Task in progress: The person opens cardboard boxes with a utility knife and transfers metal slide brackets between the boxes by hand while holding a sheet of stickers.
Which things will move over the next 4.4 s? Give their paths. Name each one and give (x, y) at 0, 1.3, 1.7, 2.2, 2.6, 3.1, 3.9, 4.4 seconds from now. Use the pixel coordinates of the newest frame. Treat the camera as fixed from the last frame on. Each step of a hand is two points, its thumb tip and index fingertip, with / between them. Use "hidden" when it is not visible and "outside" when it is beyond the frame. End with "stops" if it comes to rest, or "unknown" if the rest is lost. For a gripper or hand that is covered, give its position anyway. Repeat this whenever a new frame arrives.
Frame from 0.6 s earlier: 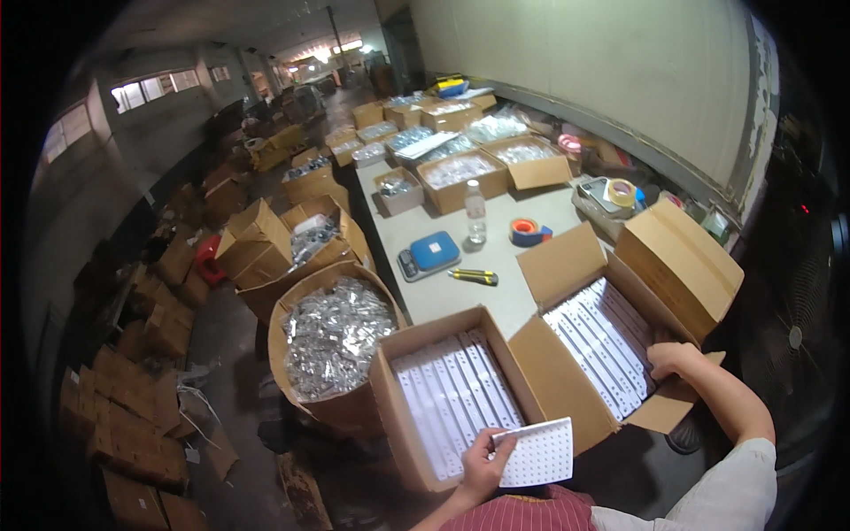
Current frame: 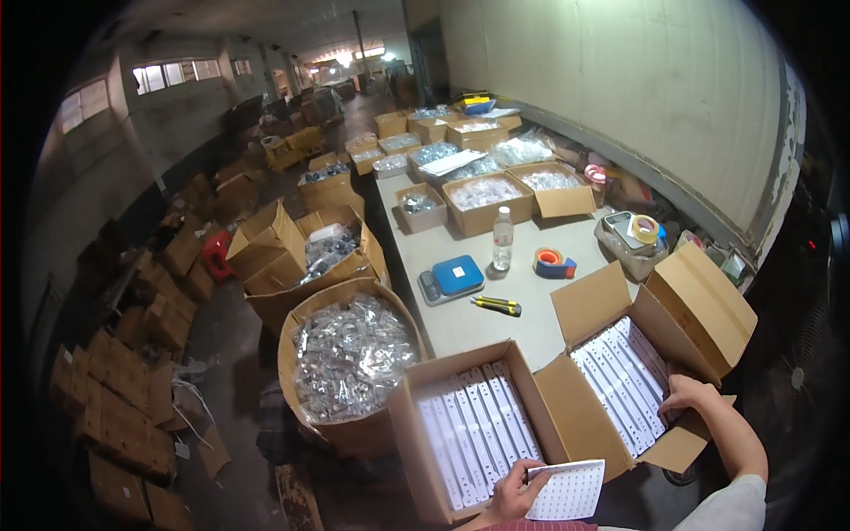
white sticker sheet: (566, 490) (571, 500) (494, 492) (492, 488) (472, 477) stops
bunch of white slide brackets: (647, 361) (622, 382) (509, 408) (498, 407) (505, 406) (501, 406) (516, 417) (516, 417)
left hand: (544, 476)/(539, 467) (544, 484)/(540, 476) (458, 480)/(454, 478) (454, 481)/(447, 478) (431, 477)/(432, 475) (423, 471)/(429, 468) (438, 475)/(436, 472) (434, 477)/(431, 474)
right hand: (664, 412)/(669, 387) (647, 429)/(643, 406) (528, 456)/(542, 435) (520, 441)/(527, 424) (522, 429)/(522, 422) (504, 451)/(490, 433) (627, 449)/(637, 405) (648, 413)/(664, 384)

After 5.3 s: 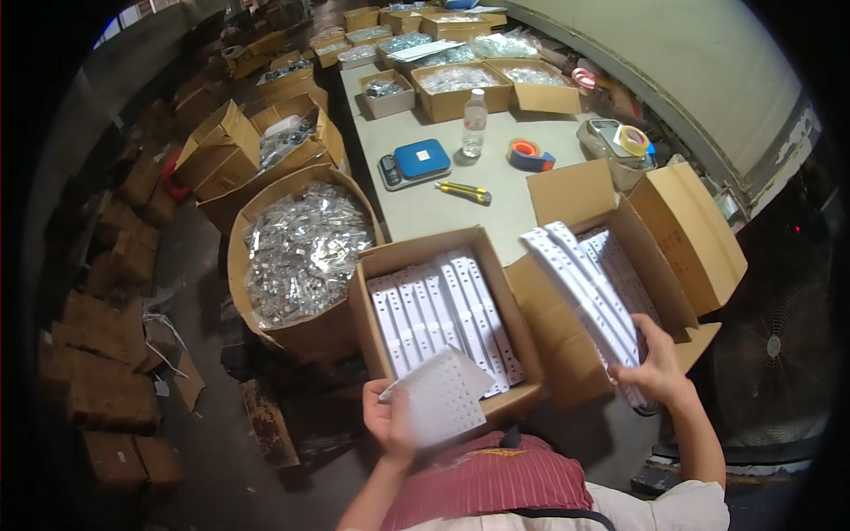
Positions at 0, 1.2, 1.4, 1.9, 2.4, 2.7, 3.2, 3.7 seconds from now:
white sticker sheet: (441, 397) (425, 399) (422, 401) (439, 398) (353, 396) (309, 444) outside (225, 528)
bunch of white slide brackets: (587, 305) (440, 326) (440, 326) (440, 326) (440, 326) (440, 326) (440, 326) hidden
small bunch of white slide brackets: hidden (588, 295) (592, 295) (596, 286) (427, 339) (409, 337) (420, 325) hidden
left hand: (400, 391)/(395, 388) (381, 384)/(385, 385) (385, 385)/(389, 385) (391, 386)/(391, 385) (341, 406)/(359, 391) (299, 465)/(303, 448) outside outside
right hand: (613, 371)/(624, 325) (595, 335)/(620, 293) (601, 359)/(620, 319) (621, 333)/(634, 316) (451, 378)/(457, 371) (418, 372)/(429, 331) (435, 375)/(413, 345) (294, 358)/(279, 332)

